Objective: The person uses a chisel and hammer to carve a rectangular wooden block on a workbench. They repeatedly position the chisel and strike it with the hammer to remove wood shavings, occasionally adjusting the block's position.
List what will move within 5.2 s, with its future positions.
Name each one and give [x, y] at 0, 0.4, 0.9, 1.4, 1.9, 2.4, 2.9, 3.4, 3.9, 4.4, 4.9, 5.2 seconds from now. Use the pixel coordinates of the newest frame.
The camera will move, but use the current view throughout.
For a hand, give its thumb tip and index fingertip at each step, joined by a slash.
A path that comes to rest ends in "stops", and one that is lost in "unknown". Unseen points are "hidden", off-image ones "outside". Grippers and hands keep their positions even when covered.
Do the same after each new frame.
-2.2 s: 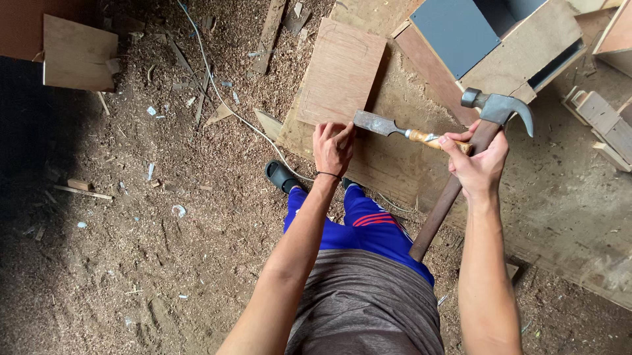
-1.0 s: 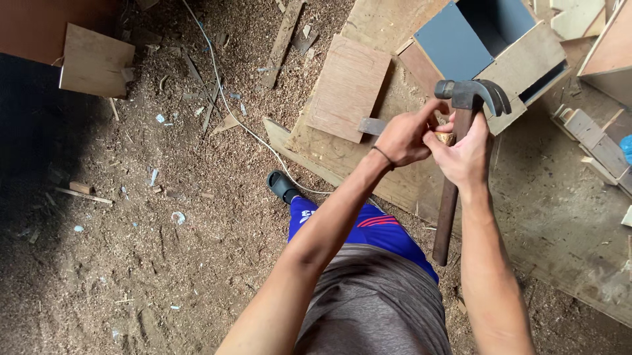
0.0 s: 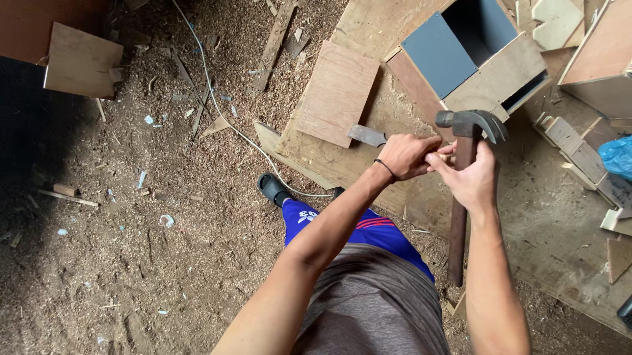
claw hammer with wooden handle: [465, 153] [475, 151] [474, 149] [475, 150] [474, 146] [473, 144] [469, 143] [484, 167] [486, 181] [511, 172] [448, 165] [504, 181]
chisel with wooden handle: [400, 144] [401, 143] [400, 143] [400, 143] [399, 143] [397, 143] [398, 142] [395, 141] [391, 139] [389, 136] [384, 133] [379, 132]
left hand: [433, 165]/[432, 147] [422, 156]/[417, 149] [419, 153]/[413, 148] [420, 155]/[415, 148] [419, 152]/[413, 149] [417, 153]/[412, 147] [414, 153]/[410, 147] [405, 146]/[401, 142] [404, 143]/[397, 141] [398, 140]/[390, 138] [394, 137]/[388, 135] [388, 135]/[384, 134]
right hand: [432, 155]/[450, 145] [441, 153]/[461, 144] [439, 151]/[459, 143] [439, 151]/[461, 143] [438, 148]/[457, 141] [434, 147]/[456, 139] [434, 144]/[452, 138] [465, 170]/[459, 168] [464, 176]/[461, 184] [488, 175]/[478, 175] [455, 173]/[451, 176] [469, 172]/[460, 170]

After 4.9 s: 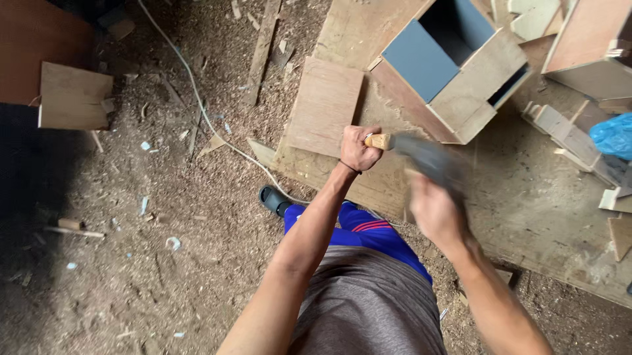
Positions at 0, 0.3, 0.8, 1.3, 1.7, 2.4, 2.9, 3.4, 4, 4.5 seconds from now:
claw hammer with wooden handle: [429, 166] [482, 177] [464, 155] [475, 158] [408, 124] [398, 93] [399, 106] [407, 135] [408, 132] [395, 148]
chisel with wooden handle: [368, 140] [364, 139] [365, 144] [360, 136] [348, 121] [356, 117] [355, 124] [351, 120] [349, 119] [353, 126]
left hand: [379, 143]/[373, 141] [372, 141]/[369, 141] [375, 140]/[373, 135] [370, 135]/[367, 135] [364, 125]/[361, 129] [377, 121]/[372, 120] [368, 126]/[366, 120] [373, 122]/[371, 117] [365, 119]/[354, 120] [371, 126]/[360, 119]
right hand: [436, 173]/[433, 176] [447, 171]/[439, 170] [439, 159]/[438, 166] [449, 159]/[455, 147] [379, 142]/[398, 117] [360, 112]/[387, 91] [362, 124]/[386, 105] [395, 146]/[397, 131] [394, 146]/[395, 131] [402, 155]/[403, 145]

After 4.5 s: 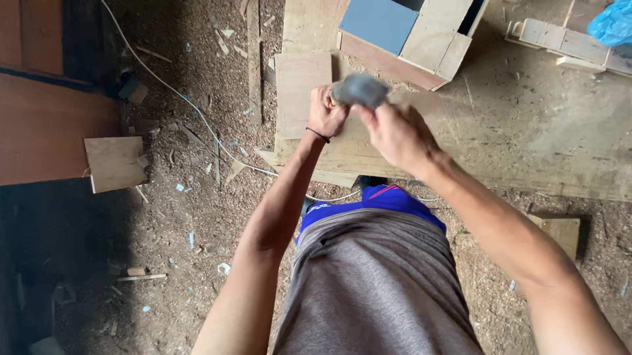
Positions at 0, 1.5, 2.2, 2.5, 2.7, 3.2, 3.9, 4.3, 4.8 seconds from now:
claw hammer with wooden handle: [363, 93] [357, 80] [359, 79] [350, 95] [420, 84] [356, 99] [364, 84] [375, 77] [335, 70]
chisel with wooden handle: [332, 98] [330, 96] [331, 100] [327, 105] [332, 104] [329, 111] [332, 107] [330, 109] [332, 97]
left hand: [348, 92]/[337, 90] [344, 96]/[337, 100] [344, 100]/[335, 105] [344, 98]/[336, 101] [348, 96]/[336, 107] [344, 105]/[340, 103] [346, 105]/[338, 110] [343, 100]/[330, 109] [343, 106]/[340, 90]
right hand: [370, 95]/[371, 89] [360, 101]/[363, 104] [362, 104]/[365, 104] [362, 102]/[370, 111] [382, 93]/[394, 81] [363, 106]/[362, 102] [369, 105]/[367, 101] [359, 87]/[363, 78] [323, 105]/[334, 69]

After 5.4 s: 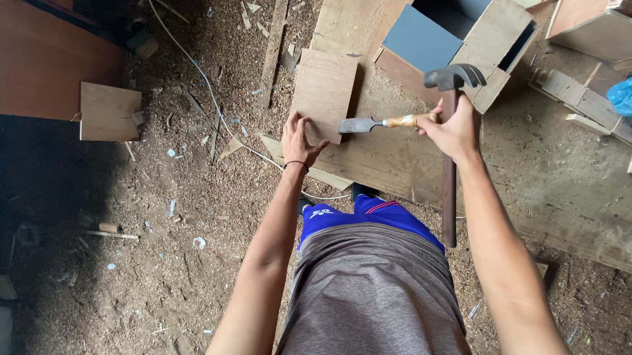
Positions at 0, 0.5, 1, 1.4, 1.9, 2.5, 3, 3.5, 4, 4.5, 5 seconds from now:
claw hammer with wooden handle: [450, 106] [447, 128] [443, 137] [442, 136] [443, 131] [438, 125] [435, 120] [419, 119] [428, 117] [424, 127] [395, 125]
chisel with wooden handle: [385, 122] [388, 130] [385, 133] [385, 132] [384, 130] [383, 129] [386, 129] [378, 130] [369, 126] [361, 124] [360, 124]
left hand: [329, 143]/[307, 119] [336, 139]/[304, 116] [336, 135]/[302, 115] [336, 134]/[302, 116] [335, 134]/[302, 118] [384, 144]/[375, 110] [405, 124]/[396, 129] [397, 119]/[383, 133] [382, 111]/[375, 127] [372, 112]/[369, 124] [368, 117]/[368, 120]
right hand: [424, 118]/[438, 109] [417, 138]/[437, 131] [414, 140]/[432, 137] [412, 140]/[431, 135] [412, 136]/[432, 133] [404, 134]/[428, 126] [401, 132]/[426, 118] [386, 131]/[410, 116] [409, 125]/[408, 119] [408, 136]/[412, 127] [402, 129]/[408, 130]

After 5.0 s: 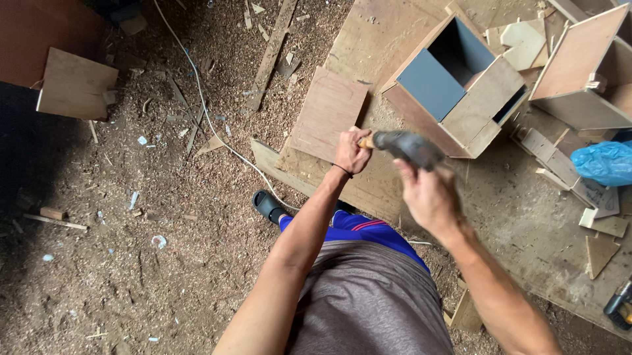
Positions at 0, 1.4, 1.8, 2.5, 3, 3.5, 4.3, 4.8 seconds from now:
claw hammer with wooden handle: [409, 152] [395, 151] [427, 140] [435, 152] [408, 160] [447, 145] [376, 107] [381, 107]
chisel with wooden handle: [363, 142] [354, 139] [355, 137] [352, 140] [350, 134] [348, 136] [346, 136] [357, 138]
left hand: [372, 137]/[371, 139] [360, 139]/[361, 137] [359, 140]/[362, 132] [358, 139]/[357, 139] [357, 138]/[361, 134] [355, 139]/[356, 135] [352, 143]/[348, 127] [315, 157]/[305, 127]
right hand: [417, 157]/[420, 158] [406, 164]/[408, 161] [410, 158]/[407, 163] [416, 157]/[413, 152] [395, 163]/[396, 157] [422, 151]/[421, 147] [355, 127]/[371, 103] [358, 132]/[374, 115]

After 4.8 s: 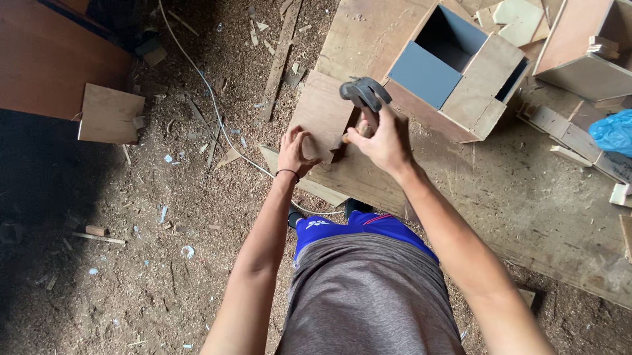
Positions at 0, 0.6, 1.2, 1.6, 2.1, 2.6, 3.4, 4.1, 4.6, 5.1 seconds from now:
claw hammer with wooden handle: [367, 105] [436, 153] [411, 135] [375, 119] [382, 114] [422, 112] [376, 110] [376, 107] [400, 135] [375, 136]
chisel with wooden handle: [348, 137] [378, 155] [364, 144] [357, 132] [362, 130] [325, 117] [334, 124] [336, 129] [338, 127] [341, 133]
left hand: [318, 162]/[307, 134] [320, 163]/[309, 136] [322, 160]/[325, 133] [348, 146]/[353, 107] [354, 119]/[358, 122] [353, 108]/[335, 125] [353, 118]/[345, 126] [355, 125]/[343, 132] [355, 123]/[346, 131] [357, 129]/[353, 133]
right hand: [348, 130]/[361, 113] [407, 161]/[422, 151] [380, 151]/[396, 135] [348, 139]/[364, 101] [357, 135]/[372, 109] [407, 117]/[404, 115] [382, 141]/[385, 127] [383, 136]/[384, 121] [383, 150]/[383, 142] [379, 160]/[380, 139]

